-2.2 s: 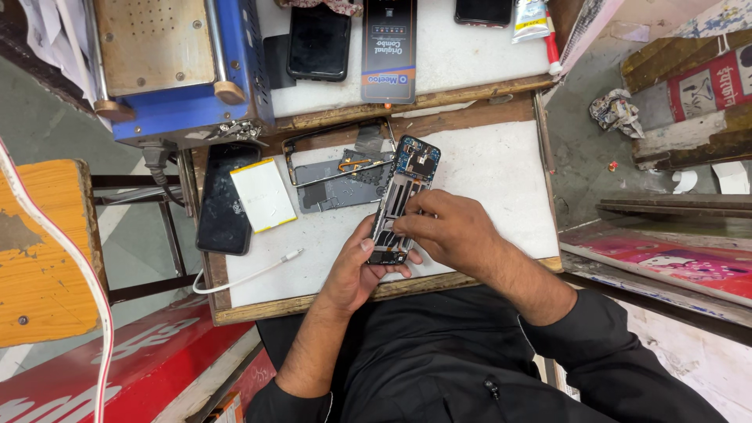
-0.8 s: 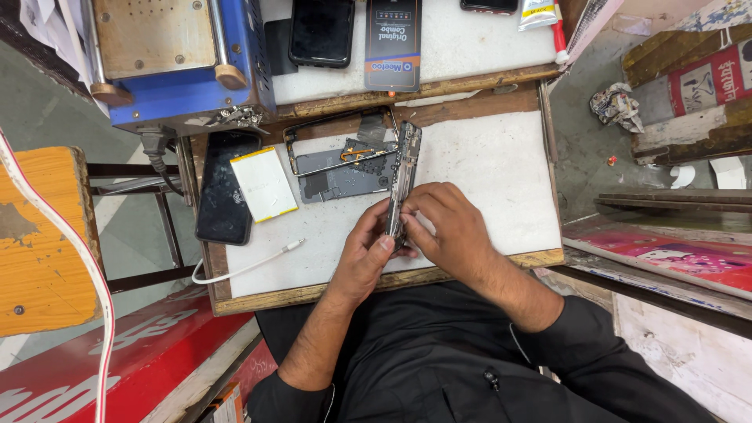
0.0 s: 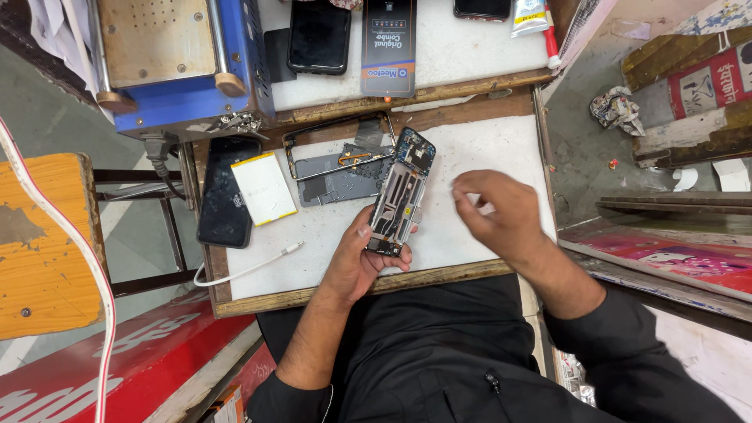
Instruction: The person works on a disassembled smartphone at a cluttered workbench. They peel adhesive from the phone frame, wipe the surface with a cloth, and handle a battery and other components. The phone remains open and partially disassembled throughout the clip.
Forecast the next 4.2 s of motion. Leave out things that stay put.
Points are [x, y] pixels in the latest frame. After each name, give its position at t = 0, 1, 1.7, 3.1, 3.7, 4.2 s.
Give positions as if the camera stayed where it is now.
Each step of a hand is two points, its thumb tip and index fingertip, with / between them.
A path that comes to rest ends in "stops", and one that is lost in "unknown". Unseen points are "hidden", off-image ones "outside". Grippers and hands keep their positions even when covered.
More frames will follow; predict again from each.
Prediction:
open smartphone chassis with circuit board: [401, 193] [390, 196] [418, 188] [419, 192] [453, 197] [442, 192]
left hand: [367, 222]/[398, 203] [367, 239]/[389, 204] [407, 246]/[372, 206] [370, 237]/[363, 214] [322, 221]/[320, 209] [360, 254]/[345, 220]
right hand: [462, 190]/[464, 186] [483, 183]/[480, 156] [429, 220]/[416, 202] [427, 222]/[419, 201] [452, 230]/[452, 213] [446, 229]/[446, 210]

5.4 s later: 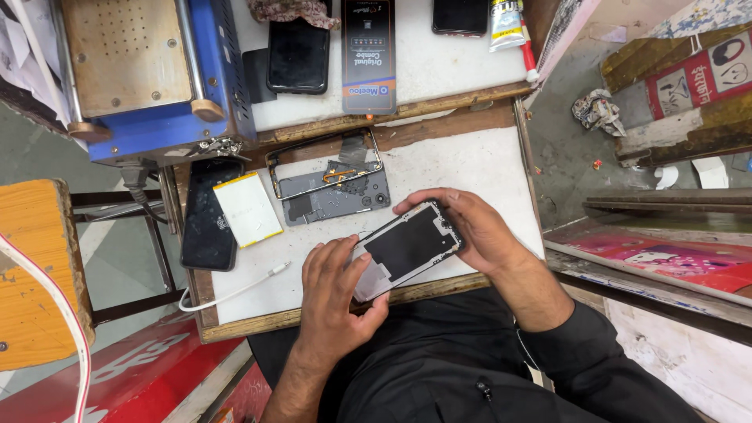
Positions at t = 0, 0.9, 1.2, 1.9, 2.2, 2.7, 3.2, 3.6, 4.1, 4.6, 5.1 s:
left hand: [383, 295]/[366, 254] [385, 298]/[368, 259] [384, 298]/[367, 261] [384, 299]/[367, 264] [385, 298]/[369, 264] [376, 282]/[369, 267] [376, 282]/[371, 271] [378, 283]/[375, 271] [382, 284]/[368, 236] [382, 281]/[372, 230] [358, 264]/[349, 229]
right hand: [448, 193]/[413, 198] [449, 204]/[422, 208] [454, 203]/[422, 211] [464, 217]/[419, 212] [463, 221]/[418, 213] [455, 224]/[442, 215] [454, 228]/[441, 218] [457, 221]/[439, 222] [454, 218]/[450, 168] [438, 265]/[426, 198] [434, 255]/[436, 231]

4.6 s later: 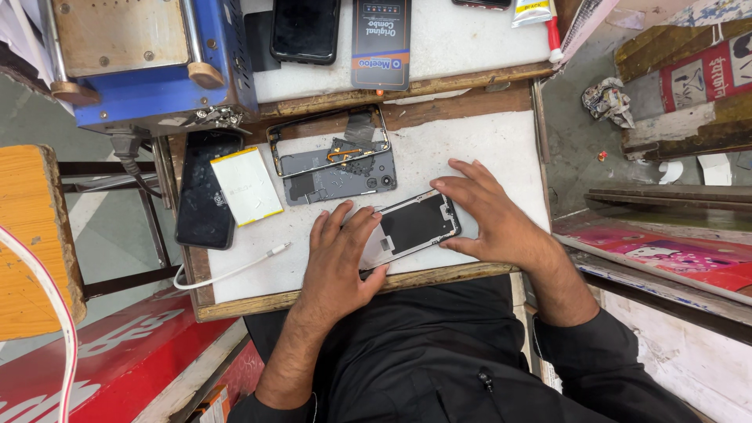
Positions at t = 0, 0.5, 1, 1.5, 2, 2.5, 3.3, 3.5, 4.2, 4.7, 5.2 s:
white charging cable: [231, 274] [231, 274] [231, 274] [250, 262] [168, 268] [184, 209] [180, 206] [180, 206] [180, 206] hidden hidden
white phone battery with yellow edges: [247, 187] [247, 187] [247, 187] [247, 187] [247, 187] [247, 187] [244, 184] [248, 181] [219, 185] stops
left hand: [384, 266]/[376, 213] [360, 248]/[353, 211] [368, 238]/[359, 211] [262, 264]/[250, 244] [236, 203]/[220, 189] [257, 199]/[218, 179] [275, 212]/[228, 186] [276, 201]/[222, 169] [240, 205]/[230, 194] [177, 232]/[158, 218] [150, 189]/[131, 160]
right hand: [443, 252]/[435, 183] [438, 241]/[444, 217] [439, 249]/[439, 201] [439, 251]/[430, 193] [453, 229]/[455, 173] [457, 220]/[461, 170] [462, 214]/[463, 168] [469, 210]/[467, 166] [466, 208]/[466, 165] [465, 207]/[464, 168] [463, 205]/[460, 169]

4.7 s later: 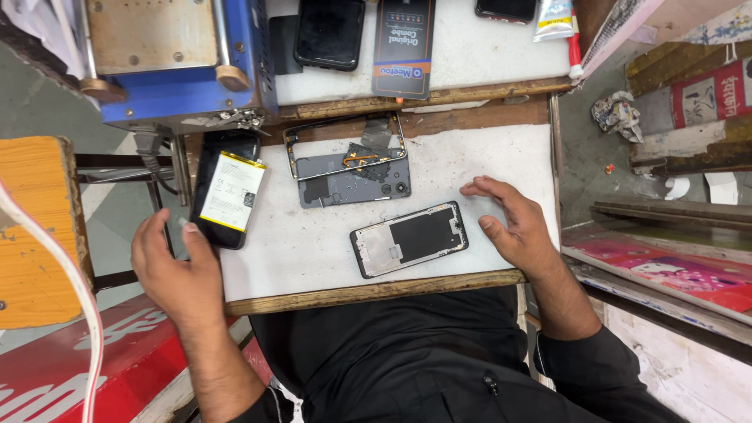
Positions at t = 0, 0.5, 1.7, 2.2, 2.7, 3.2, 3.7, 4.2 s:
Meetoo replacement screen with yellow back: [403, 46] [403, 46] [403, 46] [412, 29] [385, 9] [347, 210] [363, 292] [347, 254]
left hand: [190, 231]/[172, 216] [164, 186]/[147, 156] [341, 167]/[322, 136] [412, 91]/[419, 47] [368, 65]/[364, 43] [291, 246]/[308, 228] [312, 267]/[327, 270] [325, 316]/[366, 265]
right hand: [478, 219]/[478, 180] [475, 216]/[474, 181] [482, 208]/[475, 213] [479, 208]/[474, 210] [476, 207]/[472, 206] [499, 208]/[485, 193] [402, 273]/[387, 276] [402, 277]/[391, 269]

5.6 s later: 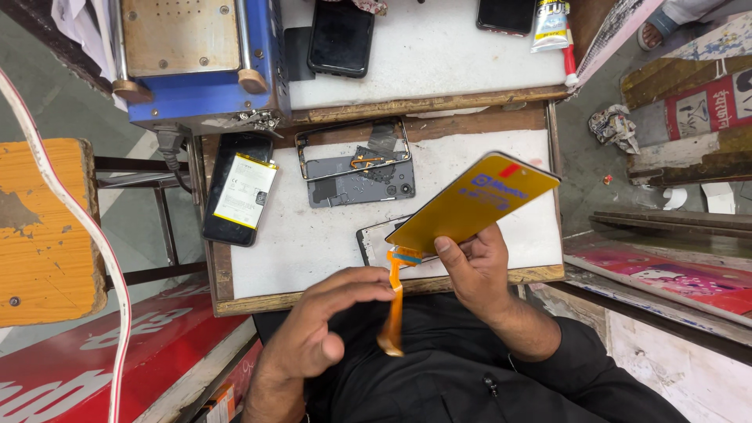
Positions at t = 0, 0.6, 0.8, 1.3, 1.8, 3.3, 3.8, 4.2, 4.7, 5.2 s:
Meetoo replacement screen with yellow back: [474, 206] [455, 217] [427, 247] [377, 313] [436, 206] [450, 76] stops
left hand: [335, 333]/[383, 288] [412, 260]/[412, 241] [366, 254]/[371, 236] [353, 271]/[360, 281] [354, 264]/[361, 248] [407, 293]/[391, 242] [397, 288]/[385, 236] [395, 283]/[383, 227] [393, 279]/[380, 223] [394, 281]/[386, 227]
right hand: [443, 242]/[448, 218] [428, 246]/[427, 230] [431, 272]/[426, 245] [404, 285]/[392, 238] [460, 173]/[461, 146] [642, 224]/[610, 189] [652, 244]/[641, 201] [602, 229]/[610, 182] [574, 205]/[599, 146] [715, 210]/outside

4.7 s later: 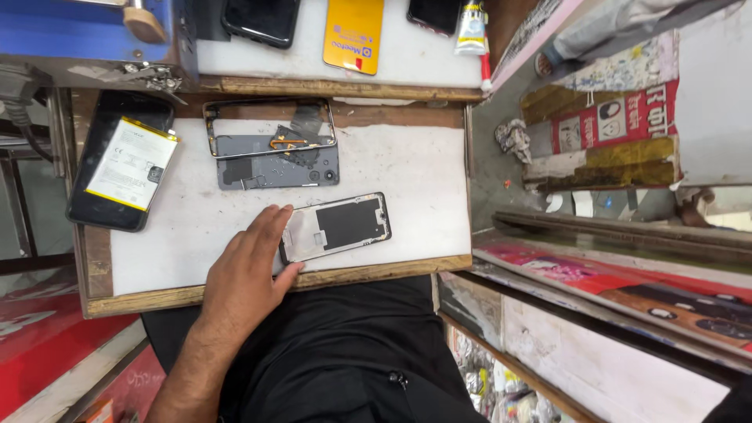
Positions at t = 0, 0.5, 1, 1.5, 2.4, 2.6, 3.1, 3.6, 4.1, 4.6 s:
open smartphone chassis with circuit board: [334, 228] [334, 228] [324, 231] [319, 234] [335, 211] [336, 211] [335, 213] [333, 216] [332, 214] [327, 217]
left hand: [296, 270]/[281, 208] [298, 271]/[288, 213] [293, 279]/[269, 230] [290, 276]/[277, 222] [333, 254]/[333, 244] [326, 258]/[321, 237] [308, 252]/[313, 223] [304, 253]/[289, 216] [331, 263]/[321, 228] [326, 262]/[317, 242]
right hand: [465, 191]/[486, 135] [570, 193]/[688, 119] [374, 252]/[384, 178] [365, 248]/[378, 193] [380, 214]/[367, 155] [360, 217]/[358, 158] [355, 239]/[357, 157] [353, 239]/[357, 159] [373, 197]/[354, 158] [375, 194]/[358, 156]

